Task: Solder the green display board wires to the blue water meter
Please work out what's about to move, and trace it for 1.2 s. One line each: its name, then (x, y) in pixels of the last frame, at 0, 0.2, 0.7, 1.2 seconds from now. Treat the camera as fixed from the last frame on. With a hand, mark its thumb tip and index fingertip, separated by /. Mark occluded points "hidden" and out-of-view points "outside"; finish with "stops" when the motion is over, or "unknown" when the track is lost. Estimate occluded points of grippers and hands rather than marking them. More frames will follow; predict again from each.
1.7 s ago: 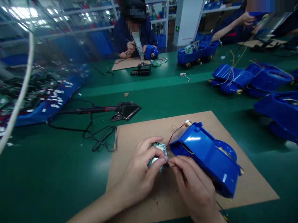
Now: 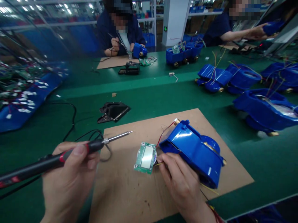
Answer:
black and red soldering iron: (65, 157) (86, 173) (129, 170) (97, 175)
left hand: (88, 146)/(84, 149) (106, 159)/(101, 149) (145, 172)/(140, 149) (119, 157)/(118, 146)

